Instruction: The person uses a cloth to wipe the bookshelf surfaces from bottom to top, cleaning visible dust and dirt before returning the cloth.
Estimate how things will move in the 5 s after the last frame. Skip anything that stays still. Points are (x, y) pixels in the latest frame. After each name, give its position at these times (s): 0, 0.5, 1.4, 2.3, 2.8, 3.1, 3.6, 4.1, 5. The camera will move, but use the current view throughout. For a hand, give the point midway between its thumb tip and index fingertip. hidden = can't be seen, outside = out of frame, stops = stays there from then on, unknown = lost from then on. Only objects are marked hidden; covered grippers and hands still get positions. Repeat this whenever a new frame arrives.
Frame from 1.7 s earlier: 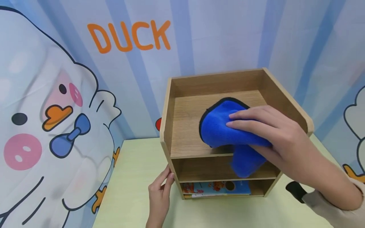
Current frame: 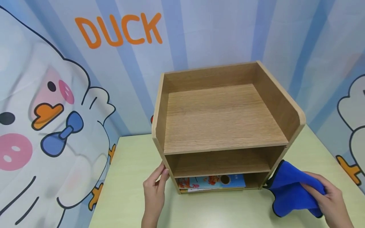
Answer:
blue cloth with black trim: (294, 189) (281, 180) (276, 183) (273, 184) (272, 184) (272, 184) (274, 183) (279, 176) (290, 162)
right hand: (290, 172) (282, 165) (269, 164) (268, 166) (268, 166) (268, 167) (270, 165) (275, 158) (285, 145)

